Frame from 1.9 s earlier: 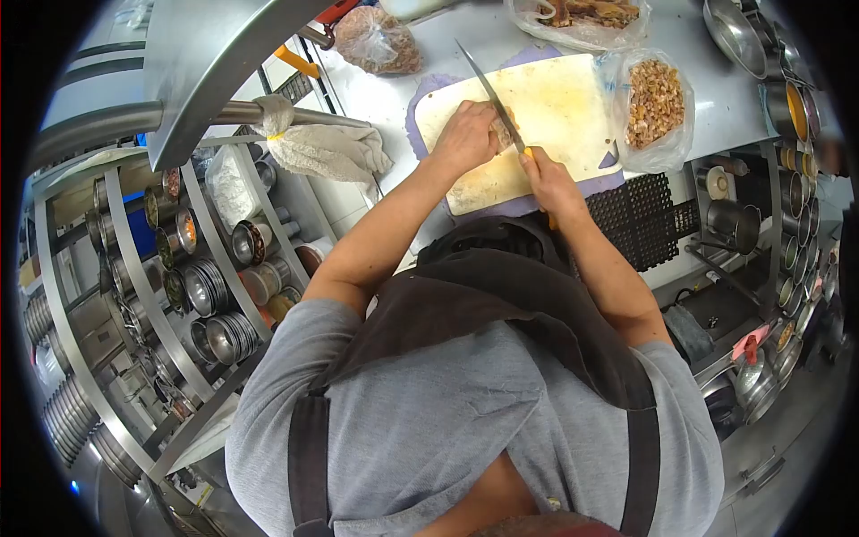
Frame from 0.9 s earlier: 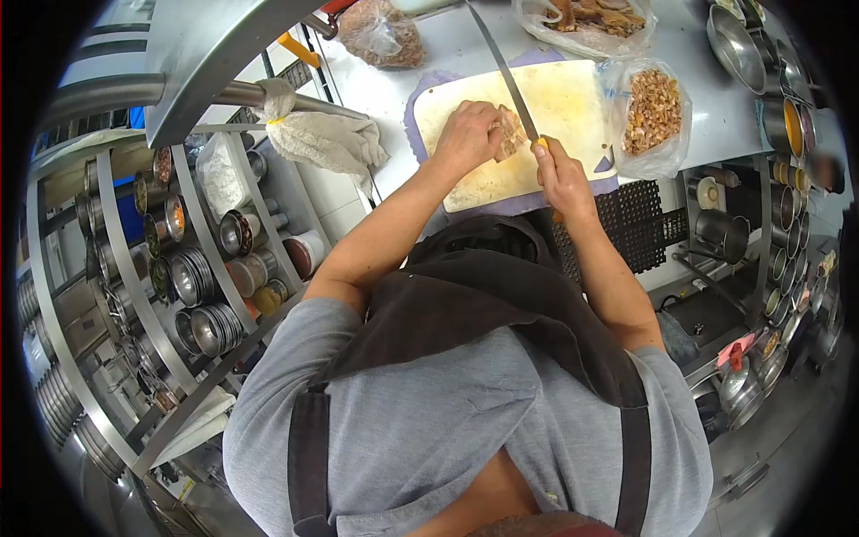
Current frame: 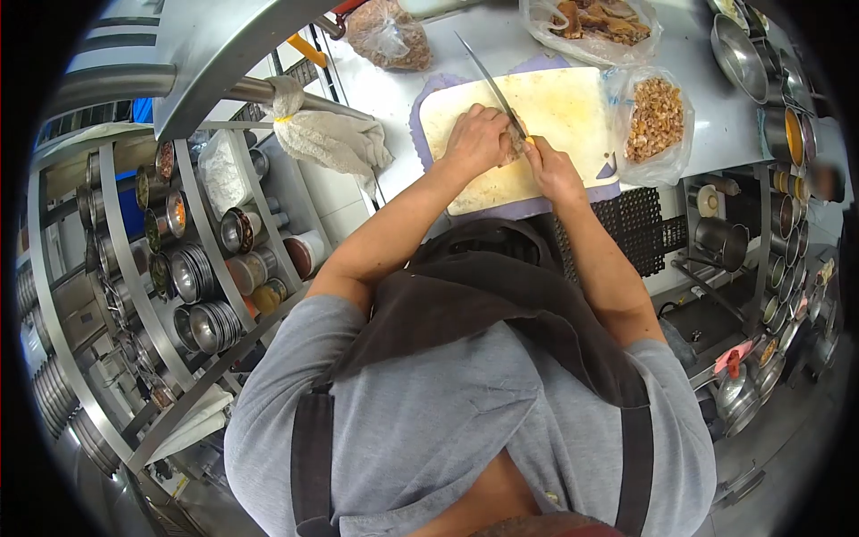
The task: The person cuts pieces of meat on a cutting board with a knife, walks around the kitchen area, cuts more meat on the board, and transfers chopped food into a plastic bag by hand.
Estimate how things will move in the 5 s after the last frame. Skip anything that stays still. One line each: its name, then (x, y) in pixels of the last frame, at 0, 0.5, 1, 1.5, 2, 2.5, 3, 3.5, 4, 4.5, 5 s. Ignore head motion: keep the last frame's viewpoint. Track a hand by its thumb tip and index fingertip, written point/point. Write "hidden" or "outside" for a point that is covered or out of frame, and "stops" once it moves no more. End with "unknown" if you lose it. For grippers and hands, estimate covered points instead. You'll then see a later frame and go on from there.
long knife with yellow handle: (507, 110) (507, 113) (506, 118) (520, 111) (511, 116) (514, 154) (502, 130) (495, 133) (501, 149) (495, 137) (491, 136)
left hand: (505, 133)/(504, 121) (504, 139)/(503, 126) (490, 151)/(492, 135) (490, 150)/(490, 129) (490, 151)/(490, 130) (491, 151)/(496, 132) (491, 149)/(494, 131) (489, 149)/(488, 131) (484, 144)/(485, 132) (485, 144)/(485, 132) (487, 150)/(489, 142)
right hand: (529, 140)/(532, 137) (525, 150)/(530, 148) (525, 147)/(529, 141) (537, 147)/(536, 141) (528, 150)/(529, 144) (538, 190)/(540, 187) (521, 158)/(525, 155) (513, 161)/(519, 160) (520, 180)/(525, 181) (513, 164)/(518, 163) (504, 164)/(512, 165)

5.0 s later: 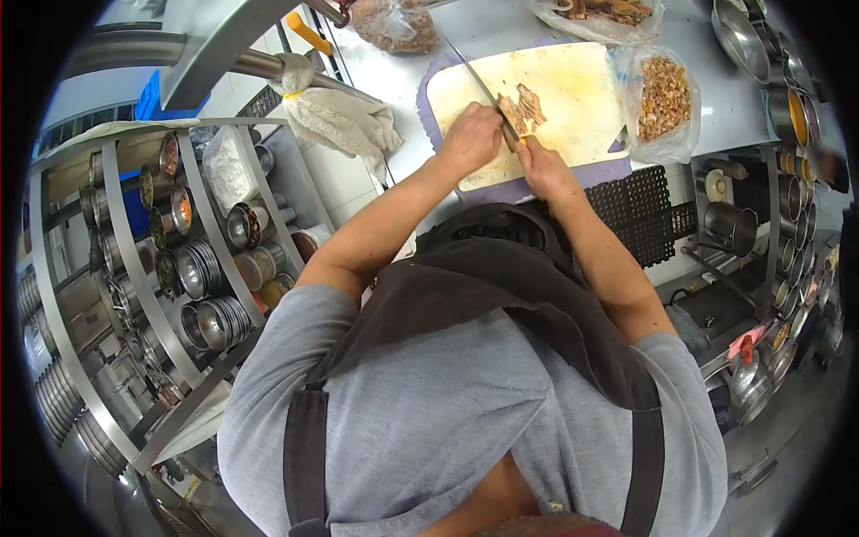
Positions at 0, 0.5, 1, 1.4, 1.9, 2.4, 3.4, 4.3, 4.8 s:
long knife with yellow handle: (502, 115) (560, 126) (570, 134) (546, 135) (538, 131) (515, 93) (515, 103) (510, 105) (528, 131)
left hand: (498, 129)/(500, 121) (514, 133)/(505, 103) (527, 120)/(546, 103) (520, 126)/(513, 100) (517, 125)/(510, 106) (518, 123)/(514, 108) (498, 120)/(498, 108) stops
right hand: (516, 142)/(524, 144) (572, 163)/(571, 162) (579, 175)/(576, 182) (564, 171)/(567, 169) (561, 163)/(563, 162) (534, 120)/(537, 119) (535, 130)/(539, 133) (529, 131)/(535, 133) (555, 164)/(556, 163)

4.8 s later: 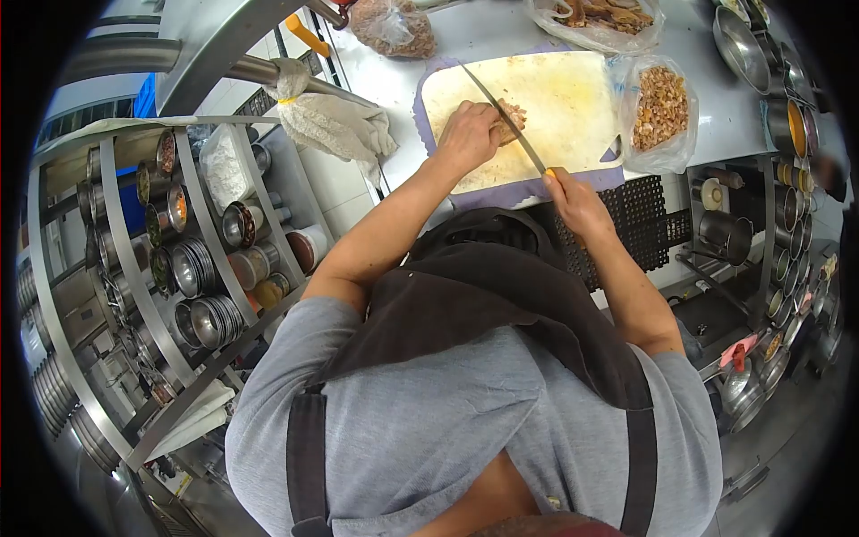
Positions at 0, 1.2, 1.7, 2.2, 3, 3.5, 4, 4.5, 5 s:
long knife with yellow handle: (522, 140) (504, 124) (519, 137) (498, 117) (496, 126) (513, 150) (495, 127) (503, 144) (503, 144)
left hand: (496, 125)/(496, 116) (494, 127)/(494, 118) (489, 131)/(486, 119) (490, 128)/(488, 117) (483, 125)/(485, 121) (480, 132)/(477, 126) (480, 130)/(481, 126) (477, 132)/(477, 127) (473, 138)/(473, 129)
right hand: (548, 173)/(550, 172) (525, 149)/(531, 151) (543, 166)/(545, 166) (514, 142)/(520, 145) (514, 150)/(522, 155) (538, 179)/(542, 178) (515, 150)/(520, 150) (525, 169)/(531, 168) (529, 171)/(532, 168)

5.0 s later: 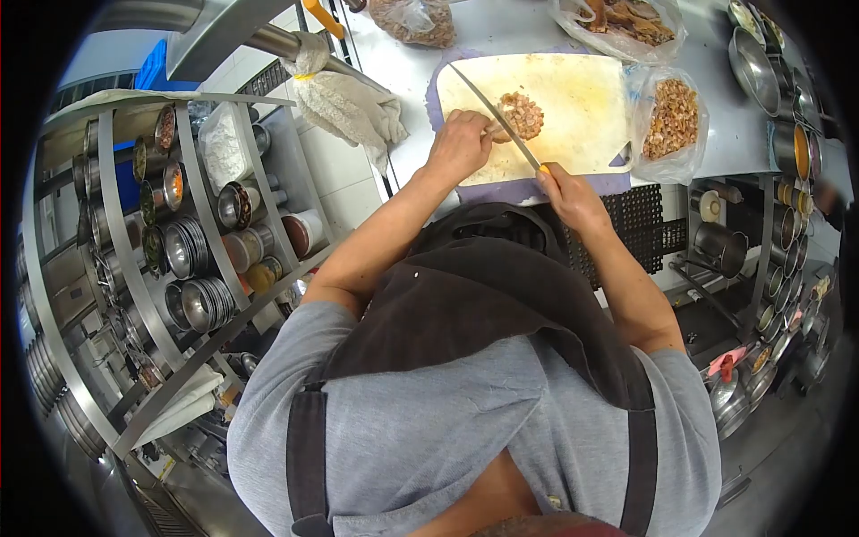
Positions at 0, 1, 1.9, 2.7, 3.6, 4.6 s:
long knife with yellow handle: (518, 141) (493, 123) (498, 126) (525, 118) (571, 161) (515, 148)
left hand: (487, 132)/(488, 123) (489, 135)/(486, 128) (484, 135)/(484, 127) (479, 128)/(486, 122) (534, 129)/(534, 91) (525, 116)/(515, 95)
right hand: (542, 170)/(544, 168) (512, 146)/(518, 147) (517, 152)/(522, 150) (538, 153)/(540, 161) (570, 213)/(582, 206) (518, 198)/(529, 171)

